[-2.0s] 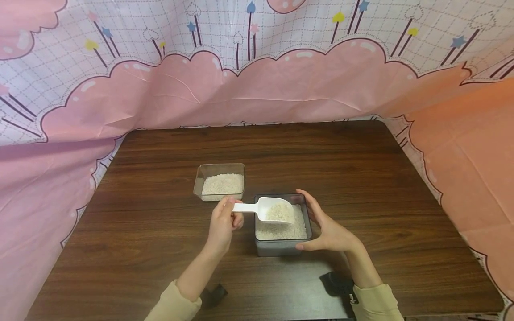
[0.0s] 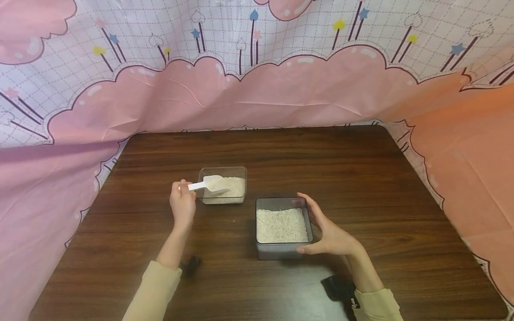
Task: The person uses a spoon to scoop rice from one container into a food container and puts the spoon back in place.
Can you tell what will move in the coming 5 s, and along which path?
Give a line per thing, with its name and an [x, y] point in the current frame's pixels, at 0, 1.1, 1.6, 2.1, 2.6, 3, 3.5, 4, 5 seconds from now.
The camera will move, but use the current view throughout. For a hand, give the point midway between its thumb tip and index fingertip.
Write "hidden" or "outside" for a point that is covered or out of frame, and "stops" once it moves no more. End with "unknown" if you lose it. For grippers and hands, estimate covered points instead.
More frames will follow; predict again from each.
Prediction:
white plastic scoop: [210, 184] [222, 177] [248, 189] [267, 218] [270, 220] [272, 221] [273, 220] [274, 221] [246, 196]
left hand: [192, 181] [198, 173] [220, 180] [257, 203] [263, 207] [260, 207] [259, 206] [256, 207] [215, 194]

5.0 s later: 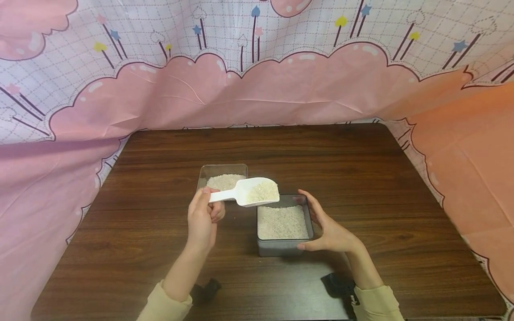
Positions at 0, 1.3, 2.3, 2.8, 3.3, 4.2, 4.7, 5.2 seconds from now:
white plastic scoop: [247, 193] [211, 181] [207, 172] [234, 176] [269, 213] [268, 218] [273, 218] [274, 216]
left hand: [216, 191] [194, 174] [202, 162] [207, 166] [263, 201] [263, 204] [261, 202] [256, 200]

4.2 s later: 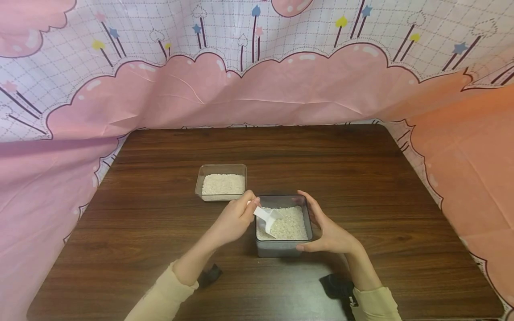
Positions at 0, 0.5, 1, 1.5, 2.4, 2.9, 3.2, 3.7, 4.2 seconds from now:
white plastic scoop: [267, 218] [272, 219] [274, 216] [269, 212] [241, 182] [216, 169] [215, 176] [222, 179] [226, 175]
left hand: [262, 204] [260, 202] [256, 201] [245, 199] [212, 177] [192, 169] [196, 173] [210, 169] [216, 170]

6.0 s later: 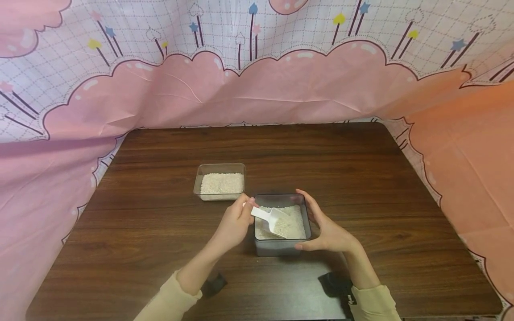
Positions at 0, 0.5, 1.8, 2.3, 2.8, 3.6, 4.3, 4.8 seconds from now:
white plastic scoop: [271, 218] [271, 217] [237, 183] [211, 173] [210, 179] [210, 176] [234, 172] [264, 207]
left hand: [259, 204] [252, 203] [208, 181] [187, 174] [191, 177] [198, 166] [209, 166] [253, 192]

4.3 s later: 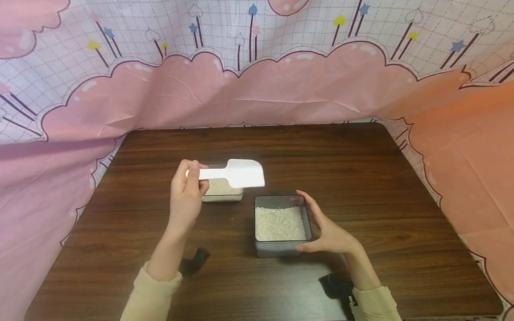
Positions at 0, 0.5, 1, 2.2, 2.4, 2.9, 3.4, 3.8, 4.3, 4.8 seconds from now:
white plastic scoop: [234, 173] [264, 209] [271, 219] [271, 216] [270, 214] [250, 195] [208, 177] stops
left hand: [209, 167] [254, 194] [264, 204] [248, 204] [245, 205] [222, 190] [185, 178] [188, 178] [190, 173] [198, 168]

